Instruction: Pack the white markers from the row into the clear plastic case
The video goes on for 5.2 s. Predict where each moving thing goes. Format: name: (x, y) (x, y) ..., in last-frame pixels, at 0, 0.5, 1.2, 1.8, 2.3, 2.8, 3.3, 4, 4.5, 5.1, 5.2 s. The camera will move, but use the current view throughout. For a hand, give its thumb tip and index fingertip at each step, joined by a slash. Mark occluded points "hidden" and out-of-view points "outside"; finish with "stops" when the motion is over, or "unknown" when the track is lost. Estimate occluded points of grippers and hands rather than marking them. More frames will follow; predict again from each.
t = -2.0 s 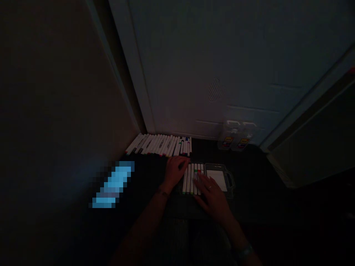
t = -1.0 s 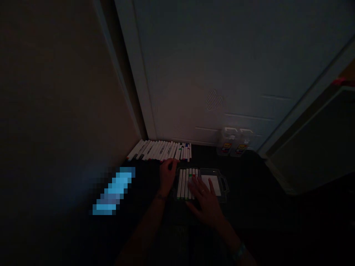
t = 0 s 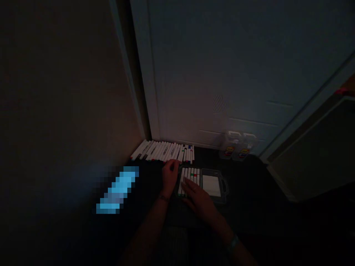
white marker: (193, 154) (193, 154) (199, 152) (216, 158) (212, 166) (207, 174) (208, 167) (204, 174) (202, 176) (202, 171) (202, 172)
left hand: (178, 162)/(181, 164) (182, 165)/(184, 167) (189, 170)/(192, 168) (190, 167)/(193, 165) (197, 164)/(197, 155) (193, 166)/(195, 162) (189, 200)/(194, 176) (195, 177)/(192, 176) (195, 176)/(196, 176) (192, 172)/(193, 169) (192, 171)/(192, 169)
right hand: (186, 200)/(183, 184) (197, 157)/(197, 153) (201, 156)/(198, 152) (224, 167)/(218, 164) (222, 174)/(220, 167) (216, 175)/(211, 176) (220, 172)/(214, 175) (217, 175)/(210, 175) (216, 175)/(209, 173) (218, 174)/(213, 171) (218, 174)/(213, 172)

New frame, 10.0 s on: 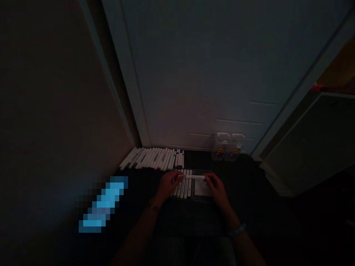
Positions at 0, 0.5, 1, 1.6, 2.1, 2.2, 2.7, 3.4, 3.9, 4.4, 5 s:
left hand: (183, 177)/(183, 176) (183, 177)/(183, 176) (183, 177)/(183, 176) (183, 177)/(183, 177) (185, 179)/(186, 179) (185, 180)/(186, 180) (187, 181)/(186, 183) (185, 178)/(184, 180) (183, 177)/(183, 178) stops

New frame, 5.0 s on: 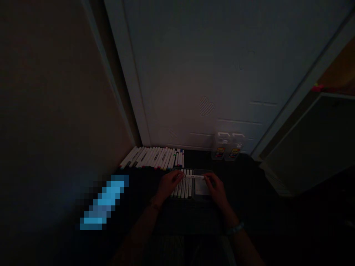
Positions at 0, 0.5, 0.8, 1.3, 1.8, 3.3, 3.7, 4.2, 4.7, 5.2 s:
white marker: (194, 177) (193, 177) (193, 177) (194, 177) (195, 177) (193, 177) (192, 178) (188, 178) (185, 181) (184, 183)
right hand: (207, 178)/(204, 177) (207, 178)/(204, 177) (207, 178)/(204, 176) (207, 178)/(204, 173) (204, 180)/(202, 176) (205, 179)/(203, 178) (205, 180)/(204, 176) (195, 181)/(194, 176) (183, 191)/(180, 185) (185, 191)/(182, 184)

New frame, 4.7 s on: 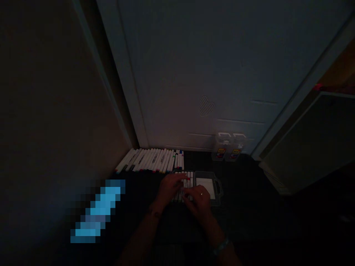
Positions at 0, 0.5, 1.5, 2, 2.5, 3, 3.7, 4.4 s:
white marker: (186, 185) (185, 186) (180, 179) (187, 186) (188, 187) (183, 180) (188, 175) (196, 181)
left hand: (181, 184)/(188, 178) (183, 185)/(189, 180) (171, 172)/(174, 171) (190, 190)/(192, 184) (191, 191)/(191, 186) (177, 173)/(179, 170) (177, 175)/(176, 172) (186, 184)/(186, 185)
right hand: (184, 196)/(181, 190) (186, 196)/(184, 189) (190, 188)/(187, 182) (192, 188)/(187, 182) (190, 190)/(186, 183) (189, 188)/(187, 182) (203, 178)/(200, 174) (210, 179)/(206, 177)

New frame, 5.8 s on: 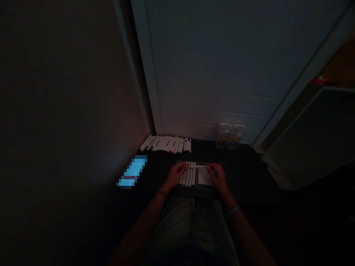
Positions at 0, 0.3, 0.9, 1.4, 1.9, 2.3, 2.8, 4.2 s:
white marker: (197, 166) (195, 168) (200, 171) (200, 172) (200, 172) (207, 166) (206, 169) (201, 173)
left hand: (188, 167)/(190, 166) (186, 169)/(188, 167) (189, 171)/(190, 169) (190, 172)/(191, 170) (190, 172)/(190, 171) (196, 179)/(196, 169) (209, 187)/(204, 173) (198, 177)/(199, 171)
right hand: (208, 168)/(206, 165) (207, 170)/(204, 168) (211, 176)/(209, 172) (211, 175)/(209, 172) (211, 176)/(210, 172) (219, 173)/(216, 169) (214, 174)/(214, 173) (202, 186)/(201, 178)

